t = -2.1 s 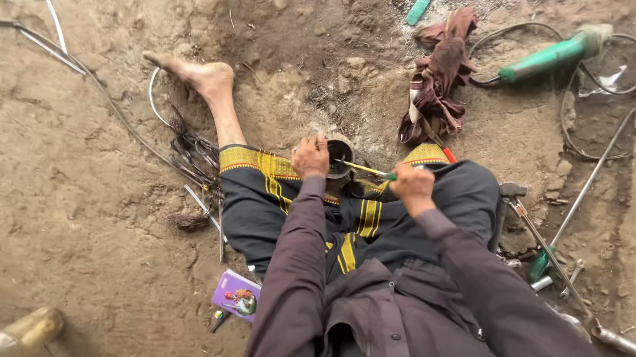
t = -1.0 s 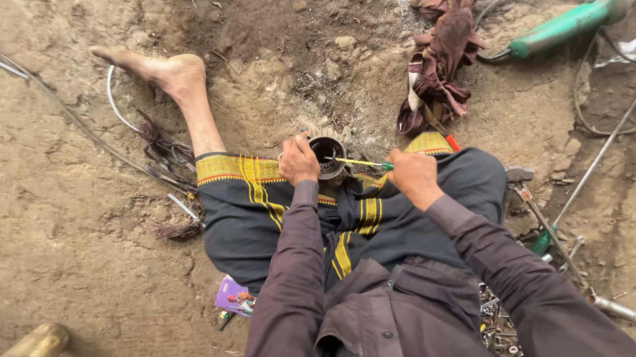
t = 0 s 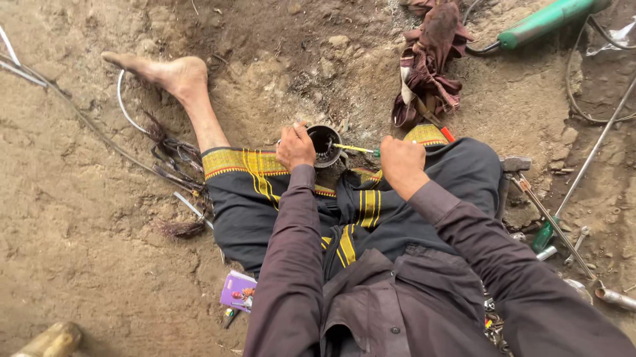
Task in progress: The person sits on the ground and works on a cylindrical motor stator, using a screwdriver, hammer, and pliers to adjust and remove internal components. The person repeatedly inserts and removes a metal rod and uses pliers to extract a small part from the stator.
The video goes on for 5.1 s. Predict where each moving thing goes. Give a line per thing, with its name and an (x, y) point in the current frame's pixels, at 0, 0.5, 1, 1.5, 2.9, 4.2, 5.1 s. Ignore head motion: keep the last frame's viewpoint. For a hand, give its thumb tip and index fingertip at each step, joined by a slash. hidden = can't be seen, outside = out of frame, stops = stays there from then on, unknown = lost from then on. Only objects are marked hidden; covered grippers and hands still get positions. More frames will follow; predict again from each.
screwdriver with yellow shaft and green handle: (368, 151) (371, 147) (381, 156) (369, 146) (344, 149) hidden hidden
left hand: (297, 120)/(303, 118) (302, 115)/(304, 121) (301, 110)/(307, 112) (303, 109)/(307, 117) (300, 104)/(307, 112) (356, 233)/(341, 225) (331, 196)/(323, 196)
right hand: (390, 151)/(392, 152) (389, 145)/(391, 143) (388, 167)/(391, 154) (378, 156)/(376, 143) (351, 161)/(342, 147) (449, 253)/(455, 252) (499, 75)/(511, 62)

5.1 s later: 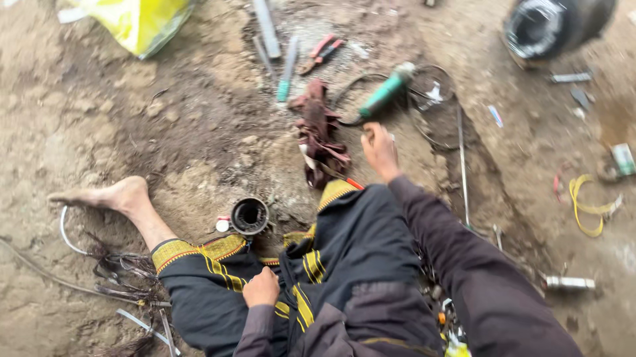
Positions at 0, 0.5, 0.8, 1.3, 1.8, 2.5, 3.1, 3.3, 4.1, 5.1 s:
red-handled pliers: (321, 55) (321, 55) (325, 59) (321, 69) (260, 146) (267, 155) (280, 231) (297, 243) (287, 211) (284, 219)
left hand: (280, 272)/(272, 275) (295, 278)/(289, 275) (303, 290)/(295, 283) (299, 280)/(293, 277) (298, 267)/(290, 264) (251, 216)/(234, 205) (281, 260)/(285, 247) (302, 260)/(304, 254) (253, 243)/(254, 238) (228, 198)/(233, 204)
right hand: (362, 135)/(366, 126) (331, 63)/(327, 53) (336, 60)/(331, 55) (328, 72)/(331, 65) (262, 142)/(272, 148) (275, 166)/(284, 169) (292, 240)/(288, 240) (297, 263)/(292, 258) (302, 217)/(307, 215) (298, 236)/(311, 234)

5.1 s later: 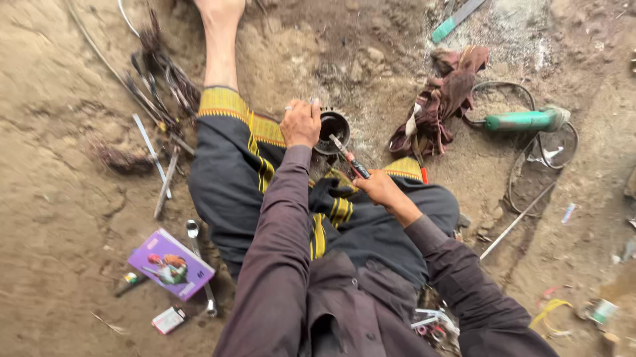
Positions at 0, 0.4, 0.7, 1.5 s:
red-handled pliers: (349, 158) (349, 153) (346, 157) (355, 170)
left hand: (320, 97)/(315, 105) (321, 90)/(312, 98) (312, 101)/(305, 108) (309, 108)/(303, 105)
right hand: (349, 182)/(358, 187) (347, 174)/(354, 172) (341, 179)/(351, 179) (354, 176)/(361, 170)

